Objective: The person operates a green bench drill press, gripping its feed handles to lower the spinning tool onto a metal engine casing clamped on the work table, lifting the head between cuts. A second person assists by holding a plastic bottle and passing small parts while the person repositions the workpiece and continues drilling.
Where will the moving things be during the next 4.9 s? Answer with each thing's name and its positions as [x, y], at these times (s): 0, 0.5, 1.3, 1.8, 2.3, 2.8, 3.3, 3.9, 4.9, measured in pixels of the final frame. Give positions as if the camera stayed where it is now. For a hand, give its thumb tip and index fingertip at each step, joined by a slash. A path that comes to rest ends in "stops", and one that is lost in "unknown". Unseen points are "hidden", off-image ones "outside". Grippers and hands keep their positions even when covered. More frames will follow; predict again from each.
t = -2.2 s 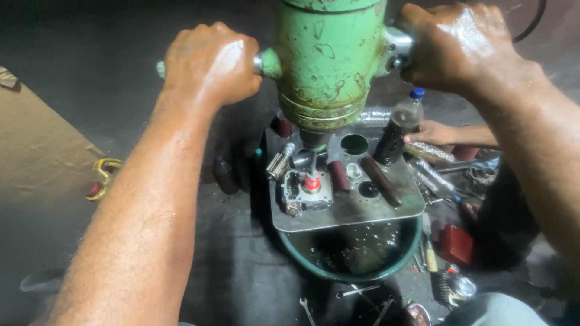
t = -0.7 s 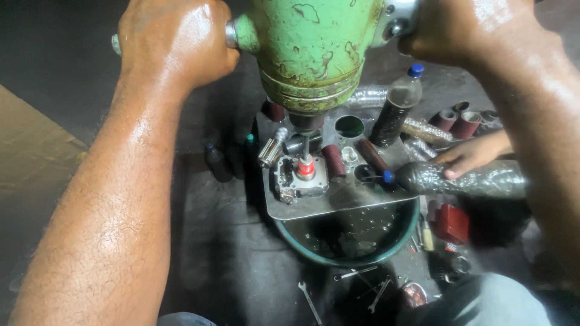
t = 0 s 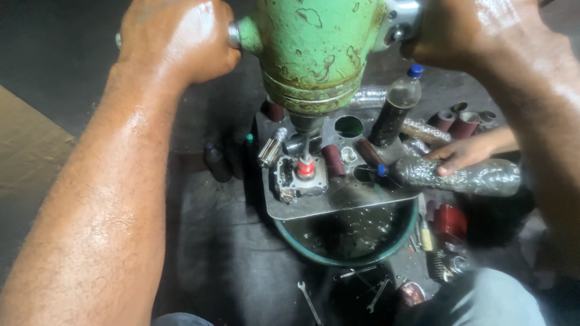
green drill with two side handles: [314, 38] [319, 35] [315, 37] [320, 39] [323, 47] [252, 59] [317, 84] [282, 68] [323, 88]
metal honing tool with red collar: [305, 168] [309, 168] [306, 164] [309, 162] [313, 166] [292, 184] [310, 188] [302, 188] [313, 184]
right hand: [416, 45]/[431, 27] [412, 36]/[422, 27] [408, 43]/[415, 31] [409, 39]/[420, 33] [420, 57]/[425, 28] [381, 64]/[390, 22] [406, 88]/[409, 46] [394, 70]/[395, 38] [412, 83]/[413, 53]

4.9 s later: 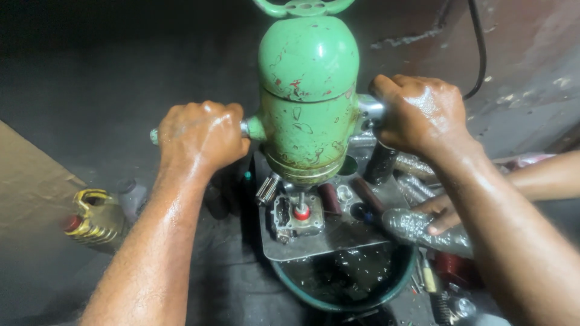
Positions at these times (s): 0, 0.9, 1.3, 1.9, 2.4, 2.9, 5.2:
green drill with two side handles: [307, 127] [299, 100] [295, 103] [302, 120] [300, 110] [303, 97] [295, 118]
metal honing tool with red collar: [302, 213] [292, 204] [296, 204] [299, 205] [295, 202] [298, 198] [294, 211]
left hand: [237, 138]/[230, 127] [223, 114]/[216, 100] [223, 111]/[214, 94] [232, 127]/[223, 111] [228, 124]/[220, 111] [226, 112]/[221, 97] [212, 129]/[204, 115]
right hand: [386, 120]/[385, 95] [386, 100]/[389, 70] [387, 106]/[390, 68] [383, 124]/[387, 86] [378, 118]/[384, 84] [390, 97]/[388, 58] [376, 115]/[372, 86]

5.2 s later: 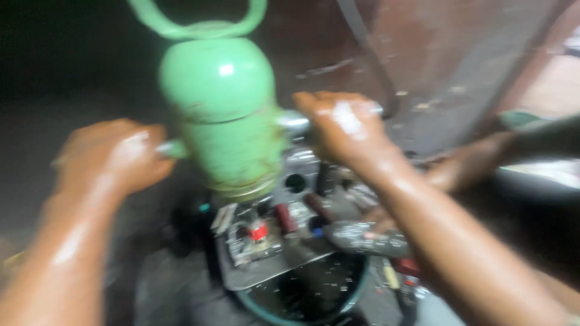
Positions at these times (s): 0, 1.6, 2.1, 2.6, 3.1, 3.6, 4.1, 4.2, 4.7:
green drill with two side handles: [232, 143] hidden hidden [130, 275] [68, 277] [68, 277] [213, 233] [223, 214] [228, 179]
metal honing tool with red collar: [258, 233] hidden hidden outside [229, 274] [259, 276] [286, 278] [298, 287] [324, 281]
blue-capped plastic bottle of dark liquid: [343, 168] [343, 168] [343, 168] [343, 168] [343, 168] [343, 168] [343, 179] [343, 182] [342, 193]
left hand: [160, 163]/[150, 149] [184, 155]/[178, 143] [152, 166]/[129, 141] [183, 181]/[148, 141] [100, 197]/[12, 172] [273, 290]/[258, 247] [292, 303]/[278, 278] [300, 307]/[291, 288] [311, 288]/[310, 278]

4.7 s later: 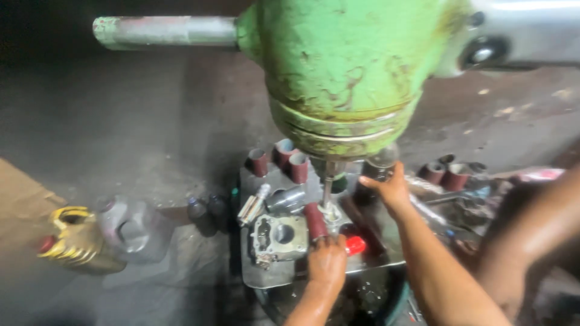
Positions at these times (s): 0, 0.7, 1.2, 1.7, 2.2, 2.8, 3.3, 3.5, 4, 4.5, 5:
metal honing tool with red collar: [352, 245] [327, 252] stops
blue-capped plastic bottle of dark liquid: [376, 172] [391, 239] [390, 259] [393, 250] [386, 244] [397, 251] [398, 250] [402, 251] [426, 253] [404, 258] [400, 260]
small silver piston: [333, 215] [333, 215] [333, 215] [333, 215] [333, 215] [333, 215] [333, 215] [333, 215] [322, 217] [310, 219] [297, 223]
left hand: [337, 251]/[337, 242] [313, 259]/[301, 228] [311, 263]/[290, 227] [316, 253]/[300, 221] [308, 237]/[285, 210] [318, 256]/[303, 227] [279, 228]/[275, 227] [280, 230]/[275, 230] [330, 220]/[332, 202] [311, 230]/[307, 209] [292, 223]/[290, 213]
right hand: [363, 179]/[386, 162] [392, 246]/[392, 223] [379, 264]/[372, 237] [382, 256]/[379, 235] [380, 244]/[375, 227] [390, 262]/[391, 252] [391, 256]/[389, 244] [395, 258]/[394, 248] [419, 262]/[421, 244] [399, 253]/[394, 240] [394, 262]/[386, 233]

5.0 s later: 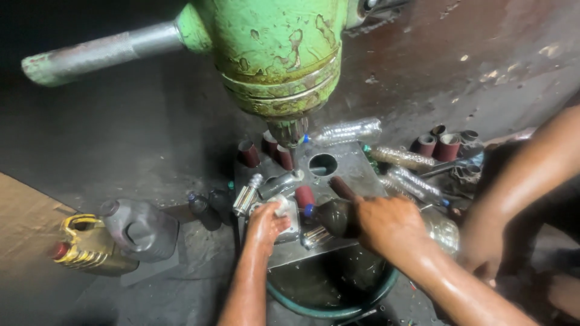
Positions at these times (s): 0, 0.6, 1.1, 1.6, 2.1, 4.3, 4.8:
blue-capped plastic bottle of dark liquid: [381, 224] [382, 218] [348, 198] [371, 176] [383, 175] [348, 143] [348, 143]
small silver piston: [284, 206] [280, 221] [270, 191] [269, 220] [278, 220] hidden [321, 223]
left hand: [280, 207]/[279, 199] [287, 204]/[282, 214] [278, 195]/[276, 186] [277, 225]/[270, 213] [273, 254]/[275, 230] unknown
right hand: [370, 224]/[362, 199] [365, 213]/[362, 205] [358, 221]/[365, 196] [365, 198]/[388, 169] [375, 196]/[395, 164] [289, 246]/[288, 226] [357, 199]/[366, 179]

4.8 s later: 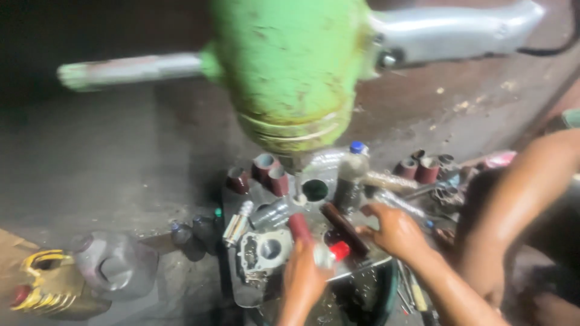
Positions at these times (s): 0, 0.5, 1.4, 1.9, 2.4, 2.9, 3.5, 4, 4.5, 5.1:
metal honing tool with red collar: [337, 252] [337, 252] [347, 234] [352, 219] [303, 242] [302, 242] [306, 267] [327, 277] [292, 236] [279, 220]
blue-capped plastic bottle of dark liquid: [351, 181] [351, 181] [351, 181] [351, 181] [351, 181] [351, 181] [351, 181] [351, 181] [351, 181] [375, 167]
small silver piston: [323, 255] [325, 215] [317, 210] stops
maroon sandpaper sleeve: [238, 180] [238, 180] [238, 180] [257, 212] [282, 254] [312, 279] [303, 301] [326, 305] [298, 267] [286, 249]
left hand: [333, 271]/[320, 244] [326, 237]/[314, 219] [337, 261]/[323, 240] [246, 187]/[233, 180] [278, 234]/[276, 227] [312, 271]/[282, 239] [309, 288]/[314, 269] [342, 301]/[338, 283] [314, 259]/[304, 250] [293, 247]/[291, 232]
right hand: [357, 232]/[364, 212] [361, 231]/[366, 204] [345, 230]/[340, 233] [344, 220]/[345, 216] [297, 248]/[298, 225] [323, 233]/[299, 232] [310, 243]/[311, 246] [309, 246]/[322, 256] [349, 184]/[360, 181] [379, 187]/[389, 156]

